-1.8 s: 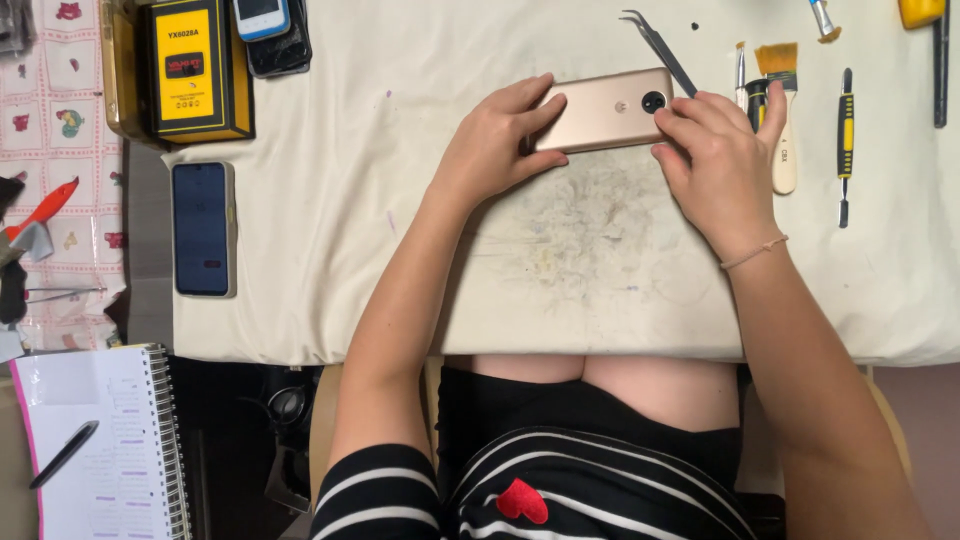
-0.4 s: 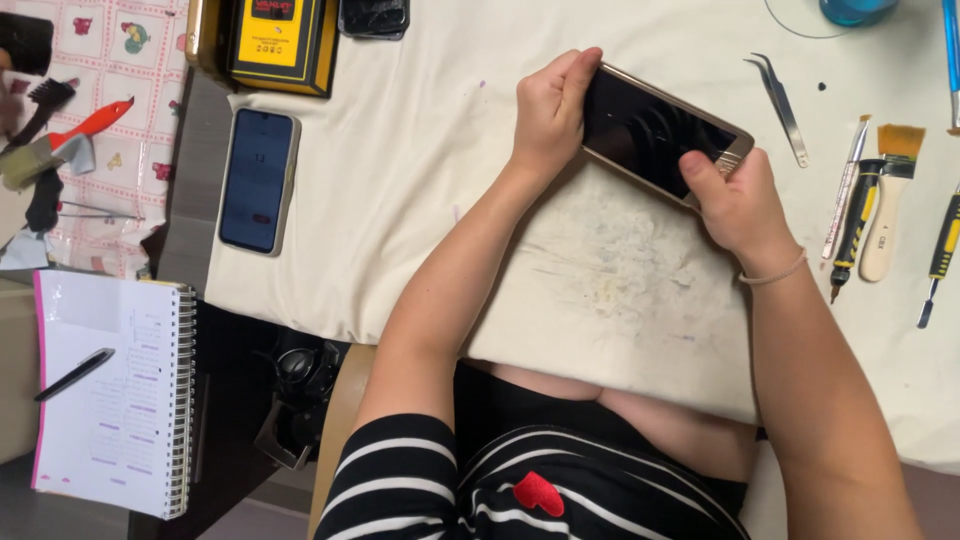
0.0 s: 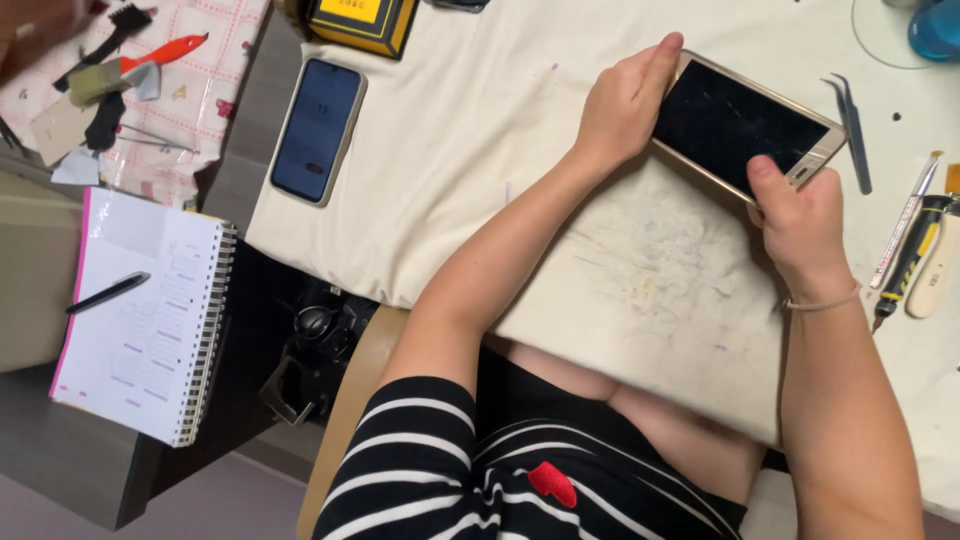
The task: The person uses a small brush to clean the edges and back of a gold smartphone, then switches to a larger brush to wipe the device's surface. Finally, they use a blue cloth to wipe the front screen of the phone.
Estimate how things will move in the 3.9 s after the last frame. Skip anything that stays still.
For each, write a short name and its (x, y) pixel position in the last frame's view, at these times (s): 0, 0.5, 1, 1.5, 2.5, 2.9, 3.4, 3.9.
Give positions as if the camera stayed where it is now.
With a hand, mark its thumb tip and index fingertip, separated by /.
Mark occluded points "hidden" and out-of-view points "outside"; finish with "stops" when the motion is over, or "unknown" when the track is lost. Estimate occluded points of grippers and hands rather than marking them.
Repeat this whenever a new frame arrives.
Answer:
gold smartphone: (742, 127) (718, 141) (762, 126) (739, 138) (788, 125) (792, 128) (750, 141) (732, 183)
left hand: (672, 38)/(647, 95) (689, 54)/(685, 87) (714, 113)/(739, 80) (719, 158)/(726, 116) (708, 142)/(728, 117) (712, 140)/(731, 120) (754, 149)/(758, 120) (737, 191)/(755, 170)
right hand: (755, 155)/(787, 192) (800, 134)/(815, 199) (815, 136)/(812, 203) (727, 143)/(751, 126) (727, 133)/(731, 119) (740, 121)/(738, 119) (770, 162)/(800, 128) (755, 196)/(762, 181)

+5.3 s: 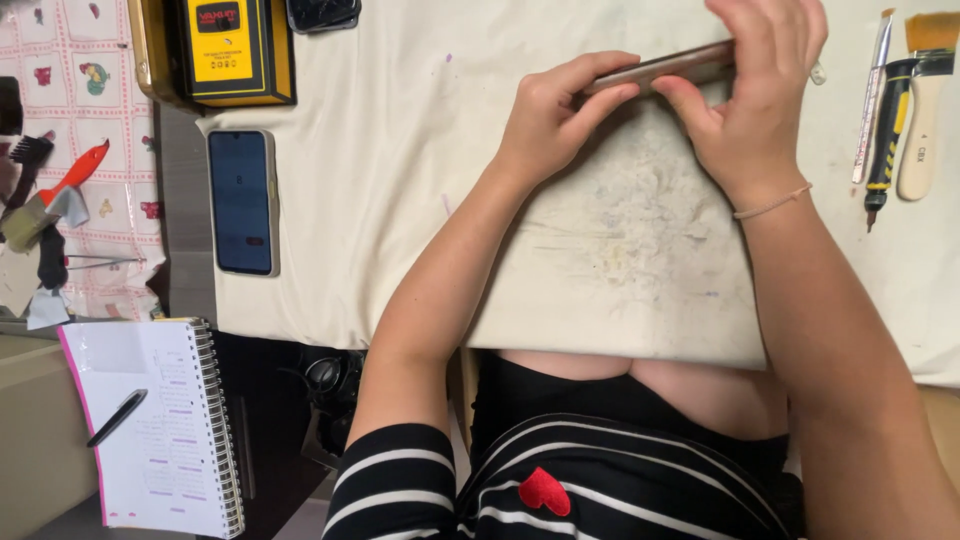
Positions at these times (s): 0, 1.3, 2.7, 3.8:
gold smartphone: (667, 69) (644, 99) (640, 35) (637, 28)
wooden-handled brush with orange bristles: (924, 108) (924, 108) (813, 41) (715, 64)
left hand: (629, 92)/(632, 66) (622, 150)/(594, 73) (610, 80)/(625, 28) (612, 75)/(622, 16)

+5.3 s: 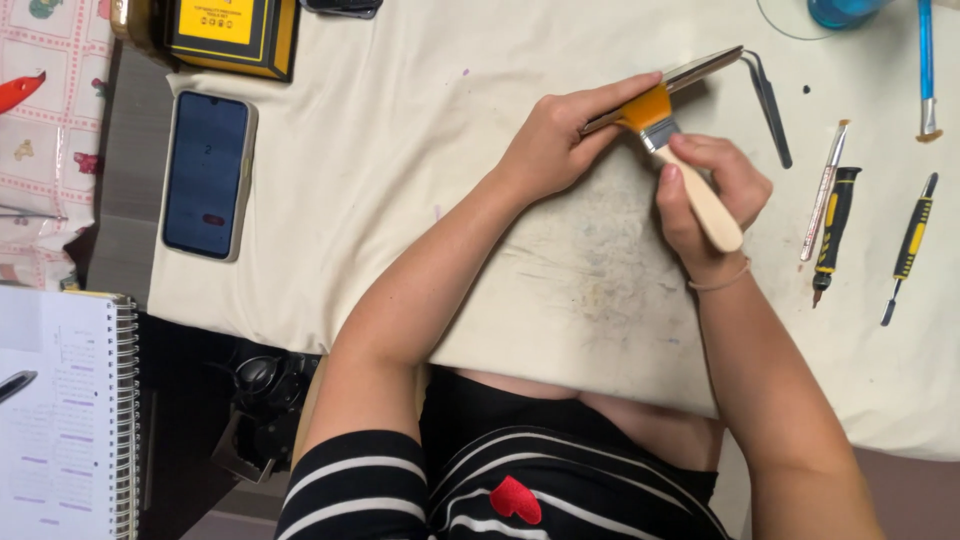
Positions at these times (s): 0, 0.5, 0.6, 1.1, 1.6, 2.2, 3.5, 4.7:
wooden-handled brush with orange bristles: (682, 168) (750, 138) (752, 140) (725, 146) (667, 172) (653, 179) (730, 142) (717, 111)
left hand: (616, 126)/(654, 78) (626, 123)/(653, 82) (625, 123)/(652, 82) (626, 126)/(652, 83) (603, 126)/(650, 78) (592, 131)/(649, 79) (627, 119)/(649, 74) (601, 139)/(584, 31)
right hand: (669, 166)/(672, 147) (744, 130)/(751, 112) (747, 130)/(752, 112) (714, 142)/(721, 121) (653, 169)/(654, 150) (641, 173)/(642, 157) (718, 137)/(726, 119) (670, 121)/(659, 107)

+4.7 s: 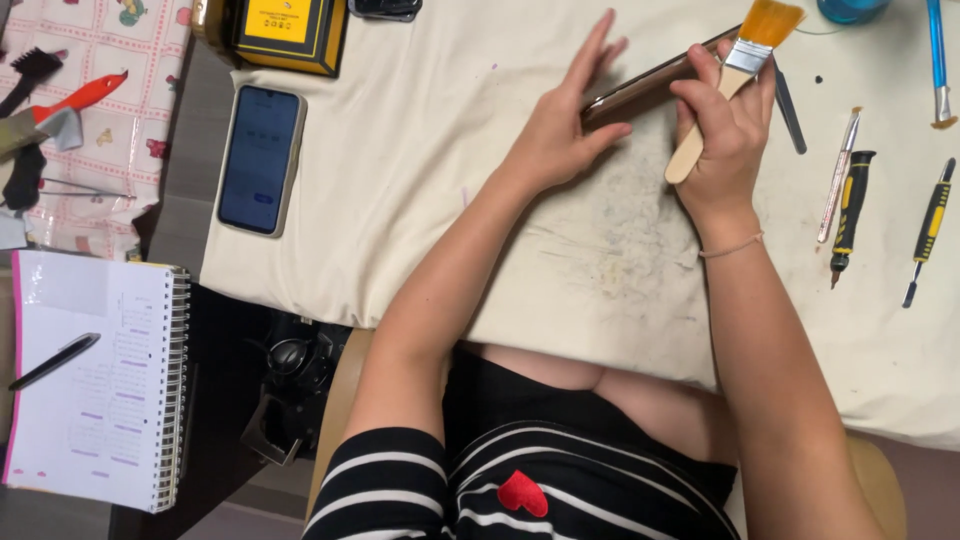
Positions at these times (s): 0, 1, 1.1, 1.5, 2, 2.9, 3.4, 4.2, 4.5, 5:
gold smartphone: (663, 75) (647, 84) (645, 81) (656, 88) (669, 71) (677, 61) (671, 61) (669, 53) outside (713, 10)
wooden-handled brush with orange bristles: (727, 90) (710, 105) (709, 102) (722, 102) (762, 108) (645, 153) (663, 142) (786, 97) (855, 62) (814, 62)
left hand: (620, 123)/(604, 22) (287, 193)/(240, 191) (298, 188)/(214, 183) (588, 159)/(539, 60) (639, 100)/(662, 62) (607, 108)/(667, 52) (630, 100)/(667, 47) (640, 74)/(630, 54) (674, 34)/outside (686, 12)/outside
right hand: (683, 100)/(674, 90) (672, 105)/(666, 104) (672, 106)/(667, 103) (672, 110)/(671, 104) (760, 97)/(761, 55) (637, 150)/(632, 122) (646, 145)/(645, 107) (759, 83)/(810, 28) (830, 11)/outside (782, 33)/outside

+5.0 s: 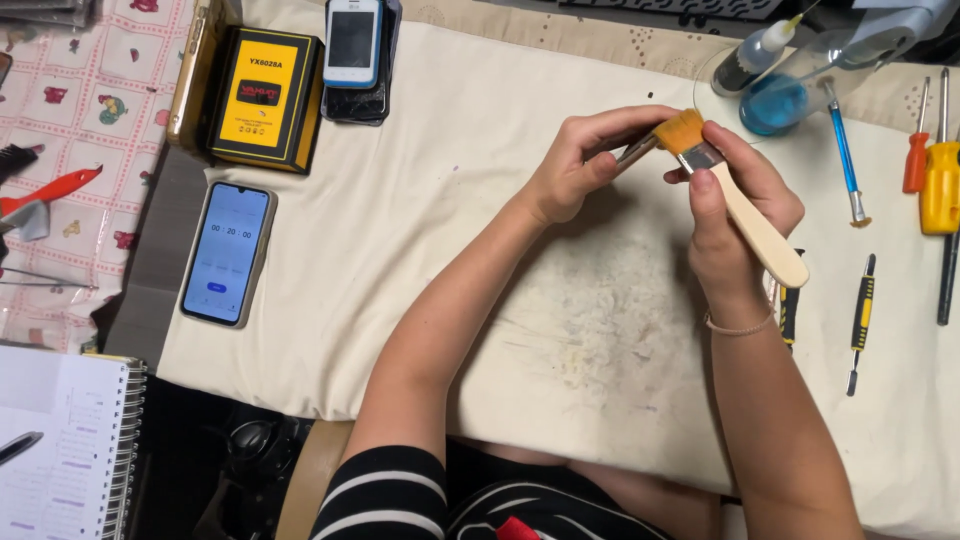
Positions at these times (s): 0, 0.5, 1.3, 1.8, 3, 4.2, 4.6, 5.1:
wooden-handled brush with orange bristles: (730, 195) (699, 204) (716, 194) (712, 195) (718, 191) (680, 216) (712, 194) (685, 206)
left hand: (612, 153)/(675, 113) (599, 153)/(673, 112) (600, 154)/(674, 112) (603, 149)/(671, 105) (605, 147)/(671, 103) (603, 149)/(669, 106) (605, 147)/(671, 105) (620, 152)/(675, 90)
right hand: (699, 171)/(702, 128) (662, 188)/(666, 148) (684, 168)/(688, 134) (673, 179)/(678, 140) (686, 164)/(694, 124) (651, 190)/(659, 148) (675, 173)/(688, 131) (651, 206)/(669, 149)

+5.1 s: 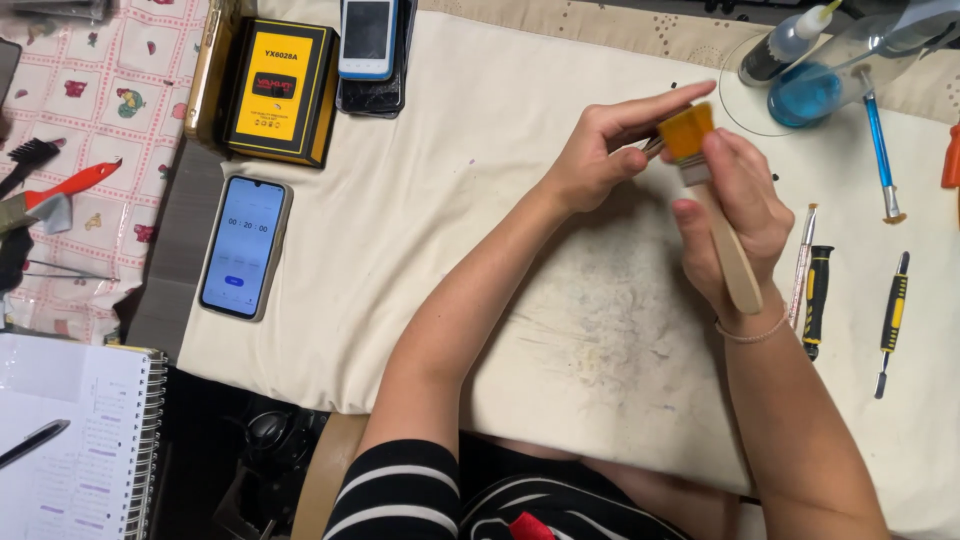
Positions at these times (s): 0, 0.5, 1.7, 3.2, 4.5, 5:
gold smartphone: (660, 144) (651, 170) (598, 172) (610, 170) (609, 172) (612, 163)
wooden-handled brush with orange bristles: (713, 206) (727, 179) (695, 193) (661, 221) (655, 221) (598, 261)
left hand: (645, 149)/(703, 83) (670, 201)/(677, 104) (582, 200)/(594, 161) (589, 203)/(603, 160) stops
right hand: (676, 204)/(696, 145) (701, 149)/(706, 130) (659, 178)/(665, 149) (625, 212)/(625, 178) (631, 202)/(635, 168) (570, 245)/(562, 213)

